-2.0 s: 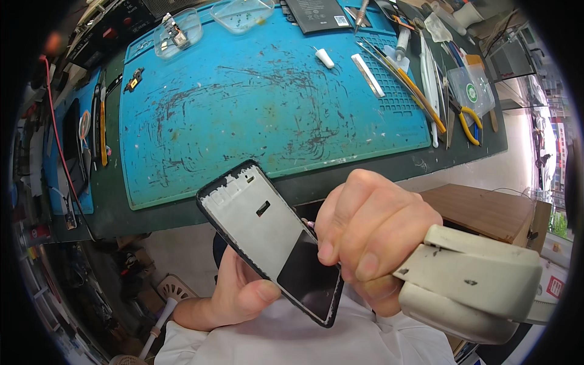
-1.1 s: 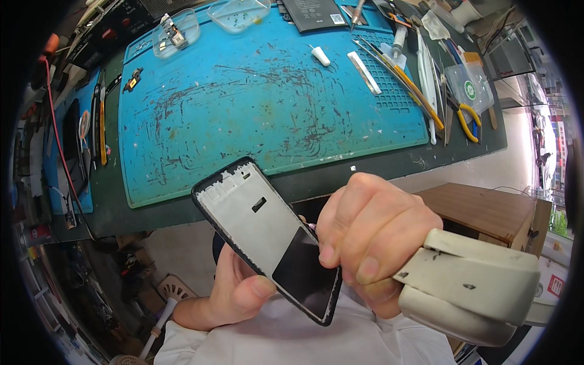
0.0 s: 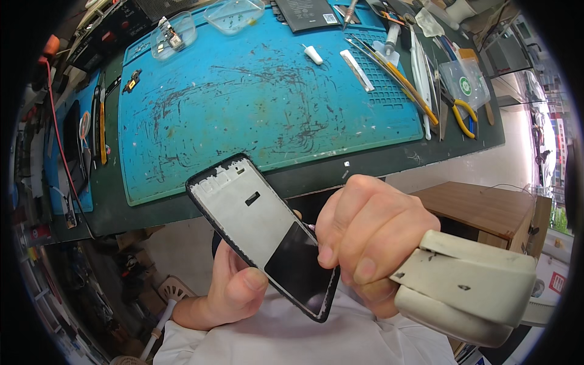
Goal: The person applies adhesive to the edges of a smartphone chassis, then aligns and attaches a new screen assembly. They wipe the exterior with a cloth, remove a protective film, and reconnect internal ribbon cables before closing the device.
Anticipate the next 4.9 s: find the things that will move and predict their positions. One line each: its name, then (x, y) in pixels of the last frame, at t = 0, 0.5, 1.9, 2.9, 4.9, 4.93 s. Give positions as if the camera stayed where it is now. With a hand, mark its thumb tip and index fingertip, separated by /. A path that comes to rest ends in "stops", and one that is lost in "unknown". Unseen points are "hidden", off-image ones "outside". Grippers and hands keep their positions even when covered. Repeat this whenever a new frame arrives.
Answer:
black and silver phone chassis: (266, 235) (265, 236) (264, 235) (219, 238) (193, 149) (192, 147)
cream adhesive dispenser gun: (457, 287) (458, 291) (458, 298) (521, 168) hidden hidden
left hand: (258, 275)/(281, 212) (255, 276)/(281, 210) (255, 273)/(274, 205) (206, 307)/(232, 179) (153, 163)/(220, 102) (152, 163)/(220, 101)
right hand: (327, 276)/(360, 278) (341, 287)/(364, 281) (357, 306)/(365, 281) (461, 175)/(463, 46) (439, 257)/(368, 31) (430, 257)/(363, 37)

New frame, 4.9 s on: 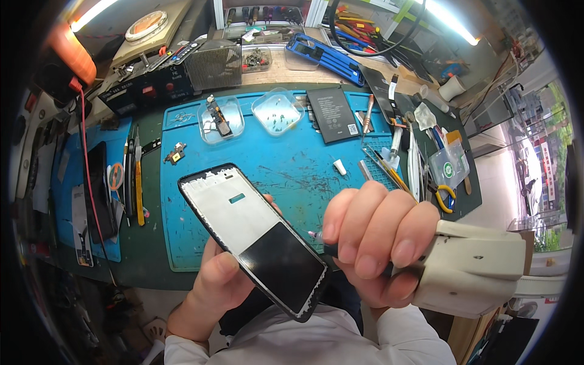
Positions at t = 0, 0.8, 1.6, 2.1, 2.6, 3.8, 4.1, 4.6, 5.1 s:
cream adhesive dispenser gun: (463, 268) (454, 270) (450, 268) (451, 267) (452, 267) stops
right hand: (408, 308)/(402, 256) (389, 307)/(386, 265) (386, 308)/(383, 265) (386, 305)/(380, 264) (383, 305)/(380, 266) (377, 301)/(376, 272) stops

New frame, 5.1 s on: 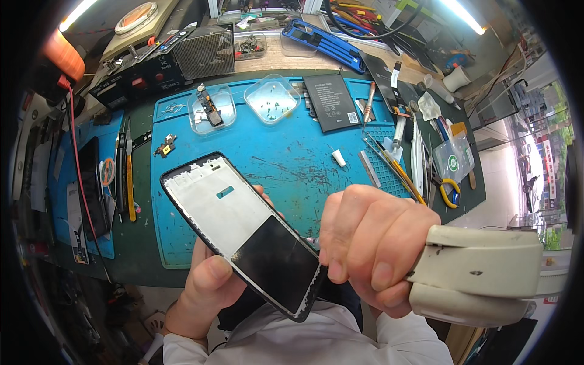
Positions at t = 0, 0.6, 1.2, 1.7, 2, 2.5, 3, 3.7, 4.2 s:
right hand: (370, 311)/(375, 282) (364, 310)/(376, 284) (357, 303)/(378, 285) (354, 306)/(379, 285) (354, 311)/(378, 287) (366, 309)/(382, 286) (369, 316)/(384, 286) (355, 304)/(383, 286) (357, 308)/(382, 290)

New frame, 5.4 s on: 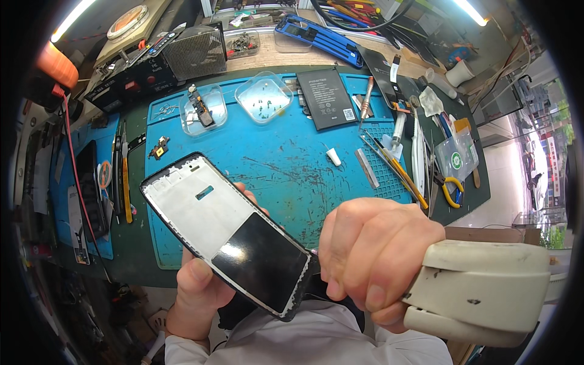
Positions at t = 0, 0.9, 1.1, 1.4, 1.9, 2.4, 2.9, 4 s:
black and silver phone chassis: (227, 236) (226, 235) (226, 235) (224, 234) (218, 235) (217, 252) (218, 250) (221, 249)
cream adhesive dispenser gun: (466, 292) (467, 290) (469, 290) (464, 289) (490, 280) (470, 273) (460, 257) (460, 256)
left hand: (199, 267)/(235, 182) (199, 265)/(231, 180) (201, 266)/(231, 179) (200, 268)/(227, 179) (214, 283)/(215, 182) (212, 307)/(213, 190) (217, 307)/(211, 191) (234, 304)/(211, 191)
right hand: (349, 325)/(369, 302) (347, 322)/(367, 303) (344, 322)/(365, 302) (341, 318)/(360, 299) (377, 318)/(399, 268) (415, 310)/(405, 277) (404, 310)/(396, 283) (407, 304)/(394, 278)

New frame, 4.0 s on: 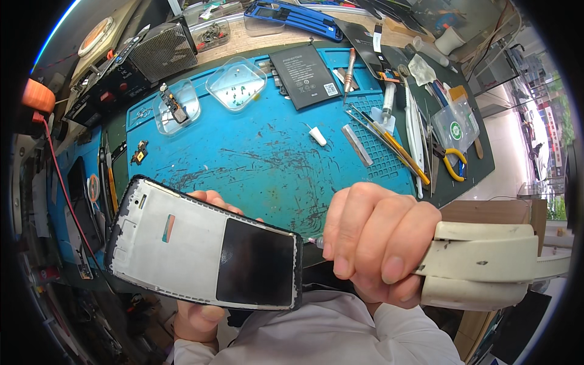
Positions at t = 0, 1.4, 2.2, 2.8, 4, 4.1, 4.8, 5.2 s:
black and silver phone chassis: (204, 249) (204, 254) (248, 259) (232, 260) (236, 256) stops
cream adhesive dispenser gun: (472, 266) (480, 257) (437, 60) (426, 51) stops
black phone screen assembly: (370, 49) (370, 49) (370, 49) (370, 49) (357, 42) (354, 39) (367, 280) (375, 273)
left hand: (217, 307)/(193, 189) (202, 311)/(194, 187) (264, 276)/(226, 192) (258, 268)/(191, 214) (298, 309)/(303, 303) (301, 307)/(308, 309) (326, 264)/(323, 240) (315, 267)/(313, 244)
right hand: (405, 307)/(391, 272) (416, 279)/(411, 180) (446, 84)/(454, 66) (439, 128)/(447, 88) (341, 61)/(366, 50) (341, 59)/(367, 42) (354, 268)/(394, 229) (352, 268)/(384, 234)

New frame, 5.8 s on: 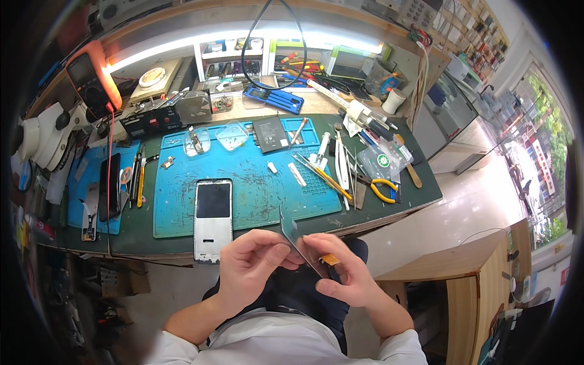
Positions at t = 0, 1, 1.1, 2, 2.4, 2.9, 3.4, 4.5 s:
black phone screen assembly: (306, 246) (328, 251) (329, 248) (336, 243) (336, 247) (350, 254) stops
clear protective film: hidden (311, 268) (308, 265) (284, 263) (275, 259) (306, 252) (303, 254) (302, 257)
left hand: (281, 247)/(287, 242) (265, 231)/(270, 237) (264, 229)/(270, 235) (244, 219)/(250, 228) (241, 214)/(248, 219) (310, 251)/(312, 223) (317, 249)/(312, 243) (315, 243)/(312, 241)
right hand: (316, 288)/(307, 239) (369, 243)/(303, 246) (369, 241)/(303, 244) (373, 248)/(308, 239) (363, 264)/(317, 238) (354, 282)/(339, 255) (348, 275)/(341, 255) (353, 271)/(343, 252)

